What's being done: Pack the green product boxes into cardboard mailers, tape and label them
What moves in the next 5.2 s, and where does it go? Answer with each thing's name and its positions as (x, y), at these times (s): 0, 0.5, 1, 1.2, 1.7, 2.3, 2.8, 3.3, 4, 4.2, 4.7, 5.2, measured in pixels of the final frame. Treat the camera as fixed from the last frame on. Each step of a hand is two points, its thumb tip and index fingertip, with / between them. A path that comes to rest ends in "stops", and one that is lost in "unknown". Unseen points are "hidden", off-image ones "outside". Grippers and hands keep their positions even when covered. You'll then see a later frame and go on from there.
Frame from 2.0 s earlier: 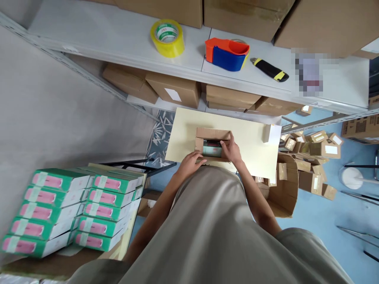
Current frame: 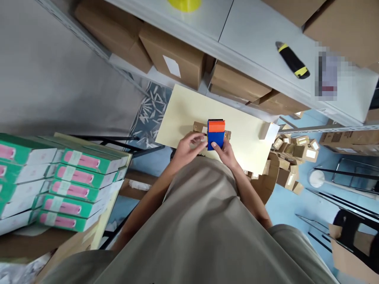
green product box: (212, 140) (212, 140) (212, 140) (212, 140) (212, 140) (212, 140) (212, 140) (212, 140) (177, 158) (131, 186) (70, 234) (58, 221)
brown cardboard mailer box: (204, 131) (204, 131) (204, 131) (204, 131) (204, 131) (204, 131) (204, 131) (211, 140) (176, 157) (128, 186) (36, 253) (18, 243)
orange and blue tape dispenser: (216, 134) (210, 148) (221, 139) (219, 137) (238, 116) (248, 37) (249, 26) (255, 30) stops
left hand: (206, 141)/(205, 137) (203, 136)/(200, 138) (183, 126)/(181, 130) (185, 127)/(184, 130) (180, 95)/(180, 99) (205, 25)/(199, 19) (197, 100)/(195, 89) (195, 143)/(194, 146) (177, 165)/(165, 147) (131, 189)/(96, 186) (33, 274)/(41, 259) outside/(2, 266)
right hand: (212, 142)/(211, 140) (210, 153)/(218, 153) (220, 142)/(229, 145) (215, 140)/(225, 142) (236, 117)/(243, 124) (243, 36)/(255, 32) (246, 46)/(253, 27) (221, 140)/(226, 127) (190, 135)/(196, 143) (124, 161)/(140, 163) outside/(46, 199) (26, 215)/(24, 200)

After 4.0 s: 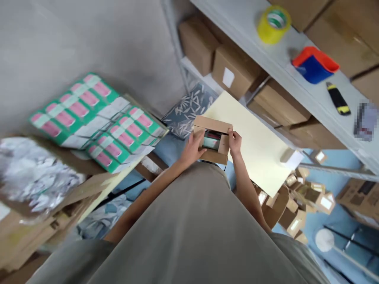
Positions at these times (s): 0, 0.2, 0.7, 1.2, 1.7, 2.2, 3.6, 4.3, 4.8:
green product box: (211, 142) (172, 147) (125, 159) (109, 152) (116, 148) (116, 148) (116, 150) (181, 141) (231, 135)
brown cardboard mailer box: (212, 140) (169, 147) (103, 159) (87, 151) (101, 146) (92, 146) (90, 150) (176, 137) (236, 131)
crumpled white paper wad: hidden hidden hidden hidden hidden (19, 170) (89, 138) (183, 132) (245, 131)
crumpled white paper wad: hidden hidden hidden hidden hidden hidden (92, 160) (168, 144) (230, 134)
left hand: (206, 150)/(204, 131) (166, 152)/(145, 138) (86, 177)/(93, 171) (60, 170)/(64, 165) (40, 204)/(34, 197) (18, 170)/(20, 159) (60, 176)/(41, 172) (146, 141)/(149, 140) (220, 122)/(221, 124)
right hand: (231, 126)/(230, 137) (179, 125)/(184, 133) (100, 122)/(126, 126) (98, 136)/(102, 125) (113, 123)/(120, 119) (107, 122)/(111, 116) (109, 130)/(122, 132) (199, 139)/(202, 150) (252, 139)/(247, 140)

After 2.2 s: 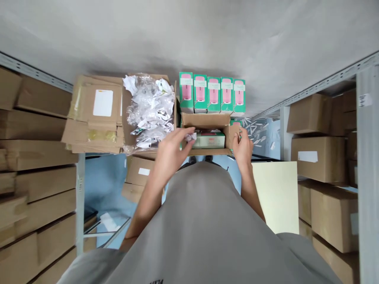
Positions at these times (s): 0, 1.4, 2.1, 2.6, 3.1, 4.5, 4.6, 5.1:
green product box: (209, 140) (206, 141) (247, 176) (271, 195) hidden hidden hidden hidden
brown cardboard mailer box: (207, 134) (206, 137) (256, 179) (280, 199) (278, 197) (273, 196) stops
crumpled white paper wad: (191, 137) (217, 133) (268, 184) (290, 210) (287, 206) hidden hidden hidden
crumpled white paper wad: hidden (203, 147) (252, 182) (278, 201) hidden hidden hidden hidden
left hand: (194, 141)/(195, 131) (183, 143)/(176, 130) (244, 169)/(243, 167) (280, 187)/(279, 188) (277, 192)/(292, 184) (353, 220)/(363, 225) (338, 214)/(345, 217) (366, 224)/(372, 214)
right hand: (236, 135)/(236, 128) (230, 138)/(229, 142) (275, 201)/(266, 206) (292, 223)/(283, 216) (285, 217)/(287, 216) outside outside (378, 232)/outside

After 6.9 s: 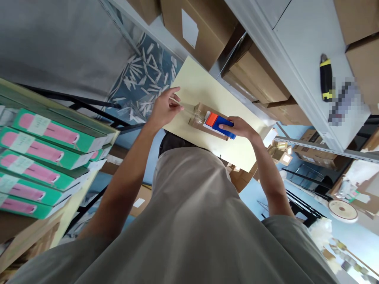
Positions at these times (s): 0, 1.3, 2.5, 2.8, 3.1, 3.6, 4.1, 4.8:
brown cardboard mailer box: (208, 121) (211, 126) (214, 125) (229, 131) (229, 131) (224, 128) (214, 126) (223, 115)
orange and blue tape dispenser: (220, 125) (222, 129) (243, 136) (275, 116) (343, 27) (253, 134) (247, 147) (247, 147)
left hand: (182, 106)/(180, 90) (203, 118)/(199, 124) (201, 119)/(200, 121) (265, 116)/(267, 108) (312, 74)/(345, 44) (241, 144)/(250, 134) (204, 122)/(198, 121) (203, 129)/(196, 120)
right hand: (217, 126)/(225, 128) (217, 132)/(223, 132) (238, 137)/(238, 139) (271, 123)/(271, 121) (326, 44)/(328, 38) (249, 138)/(246, 136) (228, 133)/(227, 129) (226, 145)/(229, 138)

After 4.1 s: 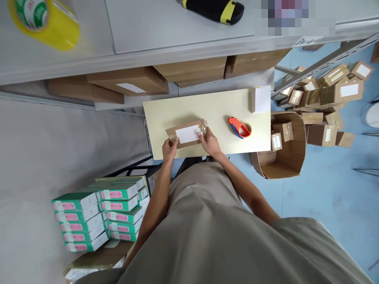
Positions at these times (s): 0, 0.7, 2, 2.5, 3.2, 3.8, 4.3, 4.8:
brown cardboard mailer box: (187, 134) (180, 123) (180, 123) (180, 123) (180, 123) (180, 123) (180, 118) (184, 118)
orange and blue tape dispenser: (239, 128) (239, 128) (222, 157) (219, 169) (219, 165) (219, 141) (218, 142) (230, 141)
left hand: (176, 137)/(174, 139) (185, 142)/(178, 137) (202, 162)/(206, 159) (198, 176)/(198, 170) (194, 165)/(196, 165) (185, 138)/(185, 139) (185, 127)/(181, 126) (185, 124)/(179, 124)
right hand: (201, 132)/(205, 126) (215, 140)/(216, 131) (225, 162)/(224, 159) (224, 174)/(220, 169) (225, 173)/(227, 167) (220, 147)/(223, 145) (218, 148)/(221, 147) (229, 144)/(231, 144)

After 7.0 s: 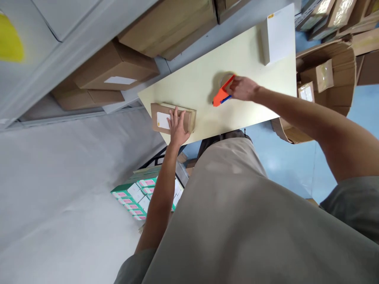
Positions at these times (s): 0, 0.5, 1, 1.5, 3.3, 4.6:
brown cardboard mailer box: (173, 119) (173, 120) (171, 121) (154, 140) (171, 118) (204, 98)
orange and blue tape dispenser: (224, 92) (201, 92) (208, 80) outside outside outside
left hand: (191, 132)/(185, 110) (189, 132)/(185, 111) (195, 124)/(184, 106) (87, 28)/outside (164, 107)/(170, 114) (201, 117)/(195, 108)
right hand: (225, 96)/(233, 102) (193, 96)/(200, 99) (201, 88)/(208, 84) outside unknown

